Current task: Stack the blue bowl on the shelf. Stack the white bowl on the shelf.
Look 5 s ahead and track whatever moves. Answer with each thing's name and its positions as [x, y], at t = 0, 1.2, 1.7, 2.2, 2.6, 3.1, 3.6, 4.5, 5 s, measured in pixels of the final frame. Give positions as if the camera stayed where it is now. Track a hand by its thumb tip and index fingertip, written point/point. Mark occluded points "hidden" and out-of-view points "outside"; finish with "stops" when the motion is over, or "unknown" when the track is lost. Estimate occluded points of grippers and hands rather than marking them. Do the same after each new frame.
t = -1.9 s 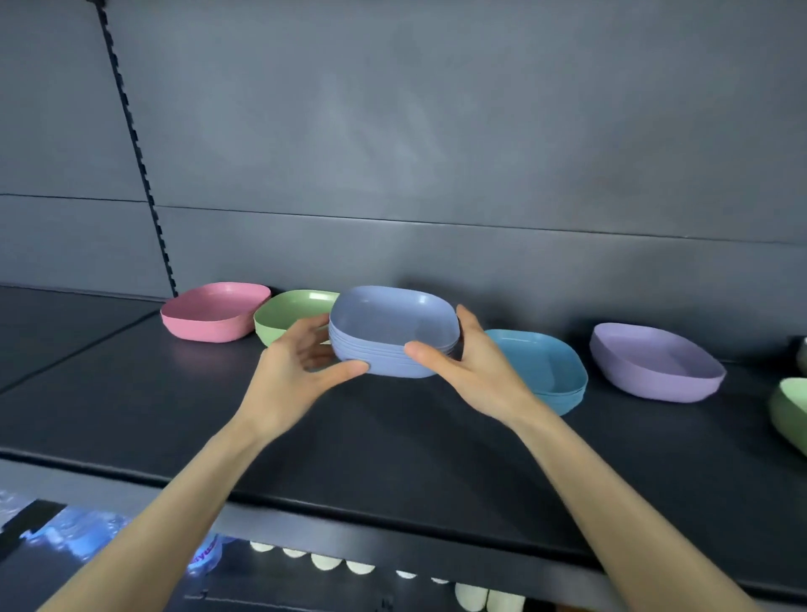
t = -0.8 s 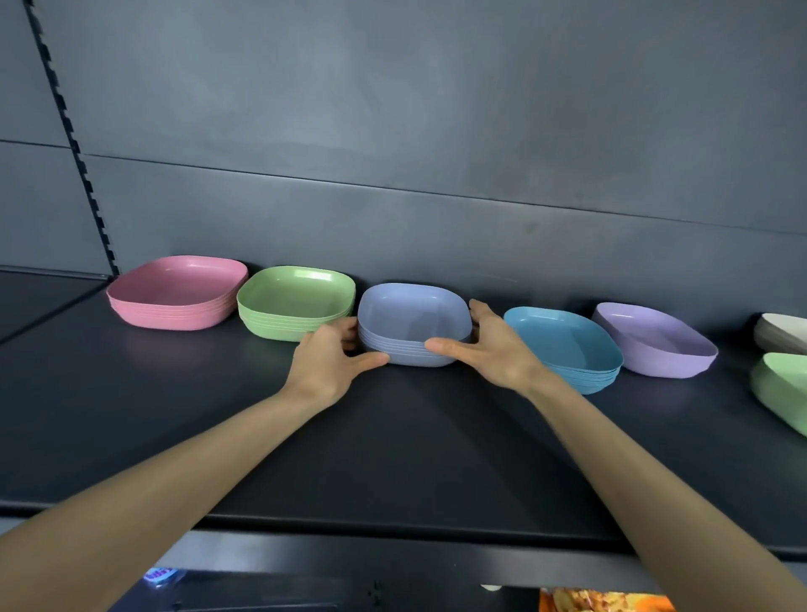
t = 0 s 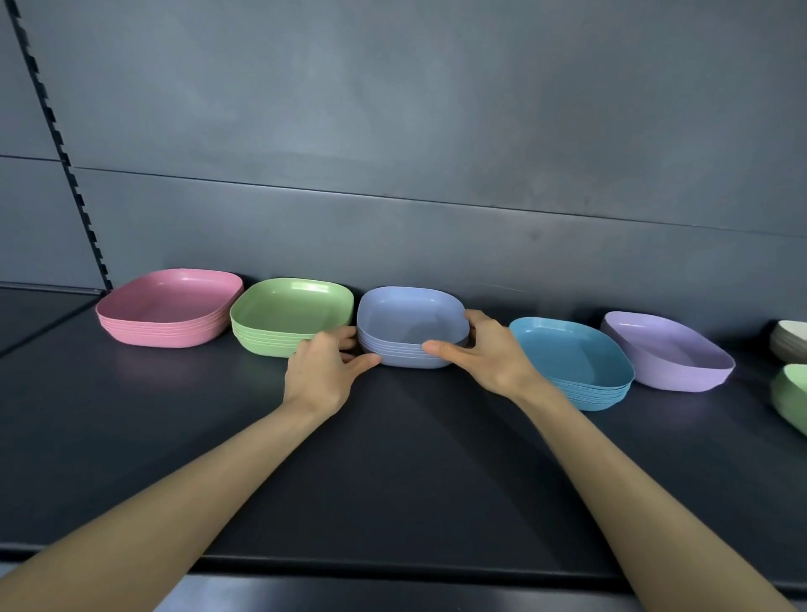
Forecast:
teal blue bowl stack: [574, 361] [574, 361] [574, 361] [574, 372] [669, 424] [739, 442] [734, 438] stops
cream white bowl stack: [792, 341] [792, 341] [792, 341] [792, 341] [792, 341] [792, 341] [792, 341] [758, 359] [761, 355]
left hand: [379, 352]/[364, 332] [541, 379]/[532, 316] [568, 431]/[539, 353] [554, 409]/[532, 376] [667, 481]/[636, 429] [770, 497]/[716, 438] outside outside outside
right hand: [424, 341]/[448, 322] [648, 380]/[660, 364] [646, 421]/[628, 359] [629, 415]/[619, 379] [748, 486]/[720, 437] outside/[801, 428] outside outside outside

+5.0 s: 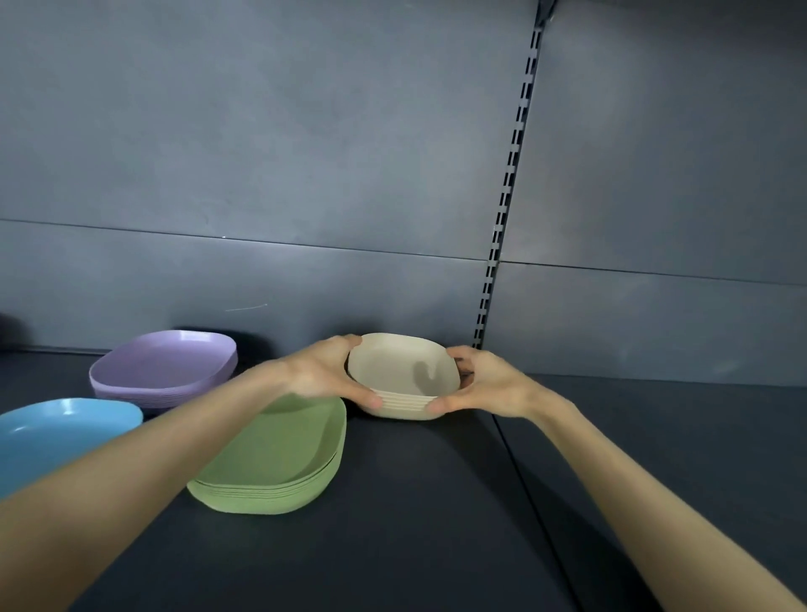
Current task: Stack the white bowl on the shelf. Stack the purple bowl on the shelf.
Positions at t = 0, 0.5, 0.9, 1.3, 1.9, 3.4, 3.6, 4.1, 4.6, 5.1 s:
cream white bowl stack: [403, 375] [296, 268] [24, 277] outside outside outside outside outside stops
left hand: [386, 411]/[383, 357] [260, 295]/[245, 240] outside outside outside outside outside outside [98, 347]/[113, 323] [119, 384]/[122, 355]
right hand: [427, 414]/[430, 364] [331, 307]/[351, 252] [74, 311]/[102, 260] outside outside/[23, 381] outside/[68, 371] outside/[68, 369] [34, 338]/[80, 307] [186, 351]/[224, 322] [207, 367]/[228, 355]

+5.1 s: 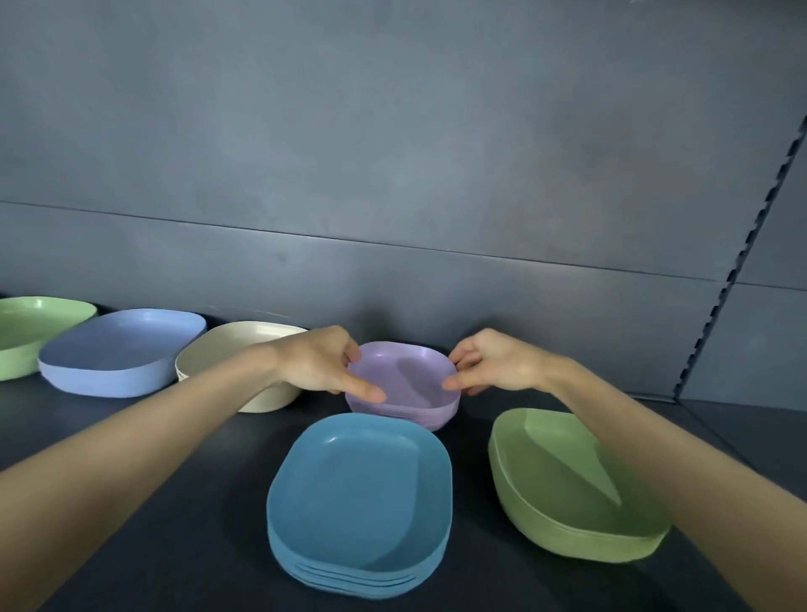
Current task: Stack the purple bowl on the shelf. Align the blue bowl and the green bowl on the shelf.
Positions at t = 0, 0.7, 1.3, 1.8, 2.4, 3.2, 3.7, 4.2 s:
teal blue bowl stack: [361, 502] [361, 502] [361, 502] [361, 502] [361, 502] [481, 466] [497, 413] [491, 385]
purple bowl stack: [403, 384] [375, 372] [372, 374] [390, 383] stops
green bowl stack: [574, 483] [574, 483] [574, 483] [574, 483] [574, 483] [651, 466] [626, 422] [599, 397]
left hand: [389, 401]/[363, 368] [360, 387]/[324, 359] [356, 387]/[327, 371] [397, 380]/[387, 345] outside/[411, 546] [518, 533]/[505, 532] [531, 455]/[512, 453] [525, 419]/[514, 395]
right hand: [445, 385]/[449, 371] [423, 377]/[424, 364] [421, 378]/[422, 362] [489, 383]/[494, 351] [576, 572]/[561, 493] [655, 517]/[649, 500] [634, 467]/[625, 453] [598, 436]/[590, 404]

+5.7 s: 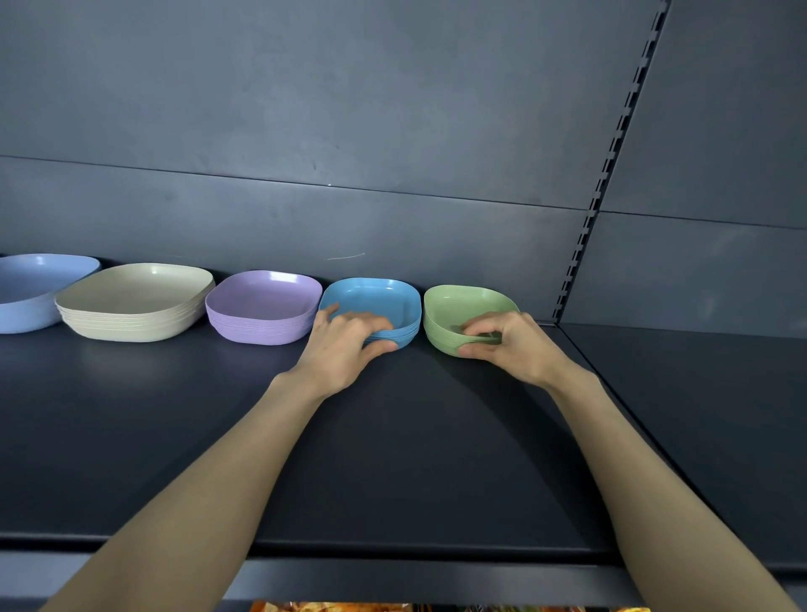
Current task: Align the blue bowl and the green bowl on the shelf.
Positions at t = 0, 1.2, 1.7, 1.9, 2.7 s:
teal blue bowl stack: [371, 312] [355, 314] stops
purple bowl stack: [264, 307] [264, 307] [245, 304] stops
left hand: [392, 331]/[387, 324] [269, 325]/[276, 286] [254, 332]/[238, 331] stops
right hand: [458, 349]/[457, 344] [362, 335]/[368, 293] [334, 340]/[343, 317] [336, 340]/[342, 329] [336, 341]/[338, 338]

